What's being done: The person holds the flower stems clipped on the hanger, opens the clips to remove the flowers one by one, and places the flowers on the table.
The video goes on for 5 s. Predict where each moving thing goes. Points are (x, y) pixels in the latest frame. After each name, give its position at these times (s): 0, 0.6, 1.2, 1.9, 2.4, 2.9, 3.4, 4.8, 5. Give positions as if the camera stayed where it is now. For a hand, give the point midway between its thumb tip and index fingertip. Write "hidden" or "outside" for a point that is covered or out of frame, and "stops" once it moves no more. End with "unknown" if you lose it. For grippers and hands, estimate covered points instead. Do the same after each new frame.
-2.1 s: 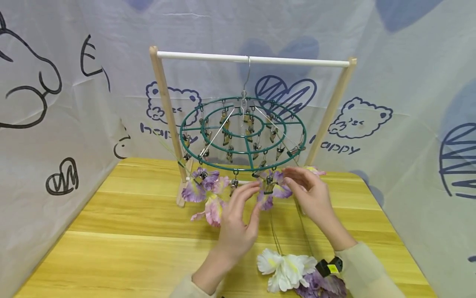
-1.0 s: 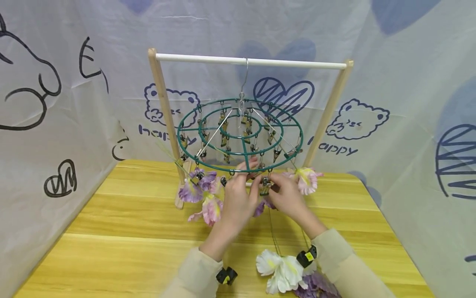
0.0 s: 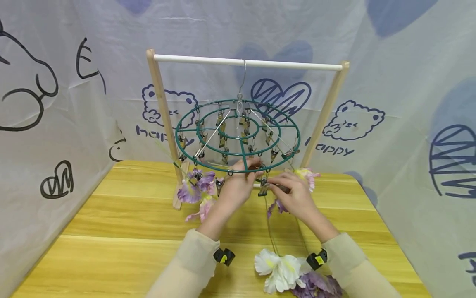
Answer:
purple artificial flower: (275, 206) (276, 208) (276, 209) (276, 209) (276, 211) (278, 213) (288, 220) (269, 236) (261, 239)
left hand: (258, 165) (257, 164) (256, 165) (258, 167) (256, 168) (257, 164) (254, 167) (244, 170) (244, 171)
right hand: (265, 182) (265, 183) (265, 183) (264, 183) (264, 186) (267, 188) (276, 194) (263, 213) (258, 214)

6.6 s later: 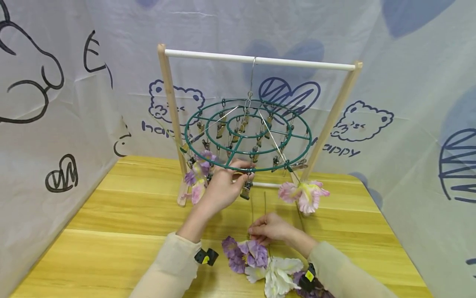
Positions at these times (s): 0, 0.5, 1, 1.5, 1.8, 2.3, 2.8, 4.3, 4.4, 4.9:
purple artificial flower: (245, 252) (247, 253) (258, 254) stops
pink artificial flower: (306, 195) (306, 195) (306, 195) (306, 195) (306, 195) (306, 195) (306, 195) (312, 199) (312, 201) (306, 207)
left hand: (251, 170) (252, 168) (254, 171) (251, 172) (247, 172) (245, 180) (278, 186) (291, 177) stops
right hand: (247, 228) (251, 223) (262, 210) (273, 198) (283, 191) (302, 177) (319, 162) (300, 163) stops

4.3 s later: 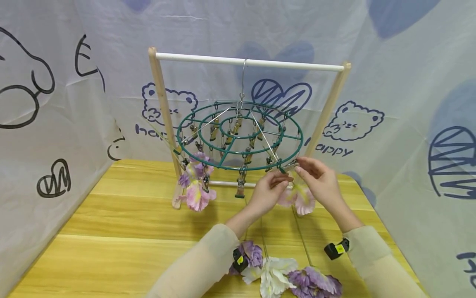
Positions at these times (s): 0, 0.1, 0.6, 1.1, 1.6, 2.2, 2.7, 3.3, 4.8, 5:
pink artificial flower: (300, 198) (300, 200) (294, 206) (293, 207) (292, 208) (294, 209) (296, 212) (293, 212) (256, 221) (249, 224)
left hand: (284, 177) (284, 178) (283, 180) (282, 181) (282, 182) (281, 183) (280, 184) (277, 185) (256, 188) (252, 190)

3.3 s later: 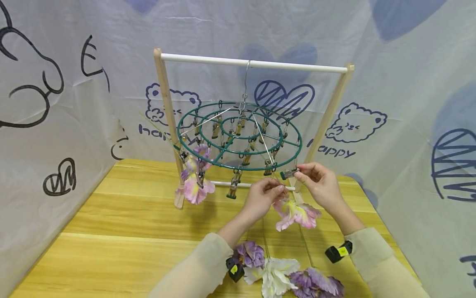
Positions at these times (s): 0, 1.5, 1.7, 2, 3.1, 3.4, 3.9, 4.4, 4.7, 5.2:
pink artificial flower: (296, 213) (259, 221) (251, 224) (236, 230) (206, 244) (205, 247) stops
left hand: (279, 186) (259, 189) (254, 191) (246, 197) (217, 213) (214, 217) (212, 223) (213, 222) (211, 223) (200, 218)
right hand: (292, 170) (294, 170) (294, 169) (296, 167) (299, 164) (299, 164) (301, 163) (303, 163) (304, 163) (309, 162)

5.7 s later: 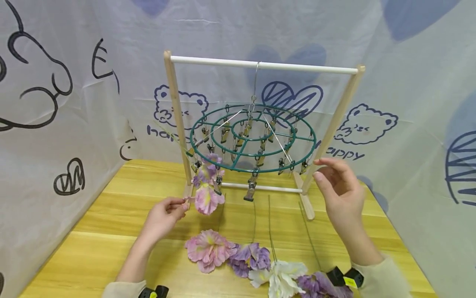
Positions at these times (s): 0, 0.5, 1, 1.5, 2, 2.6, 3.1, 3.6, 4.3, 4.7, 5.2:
pink artificial flower: (207, 199) (207, 199) (207, 199) (207, 199) (205, 197) (207, 210) (207, 213) (200, 214) (199, 216) (199, 216) (195, 216)
left hand: (187, 201) (180, 178) (182, 160) (185, 155) (183, 158) (185, 163) (188, 162) (189, 164) (190, 165) (190, 165) (185, 165)
right hand: (312, 167) (276, 179) (236, 182) (211, 181) (199, 177) (201, 165) (203, 168) (201, 172) stops

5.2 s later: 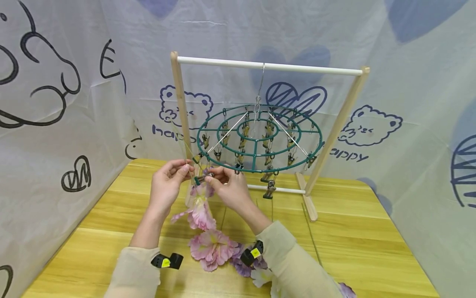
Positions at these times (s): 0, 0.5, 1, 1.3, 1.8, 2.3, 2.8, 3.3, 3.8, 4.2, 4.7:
pink artificial flower: (199, 214) (190, 218) (180, 225) (171, 235) (162, 251) (167, 258) stops
left hand: (190, 164) (184, 165) (180, 172) (180, 182) (184, 202) (188, 213) (191, 216) (192, 217) (188, 208) (183, 188) (181, 154)
right hand: (207, 174) (210, 173) (214, 174) (214, 175) (215, 176) (216, 176) (217, 177) (216, 176) (213, 172) (219, 164) (210, 159)

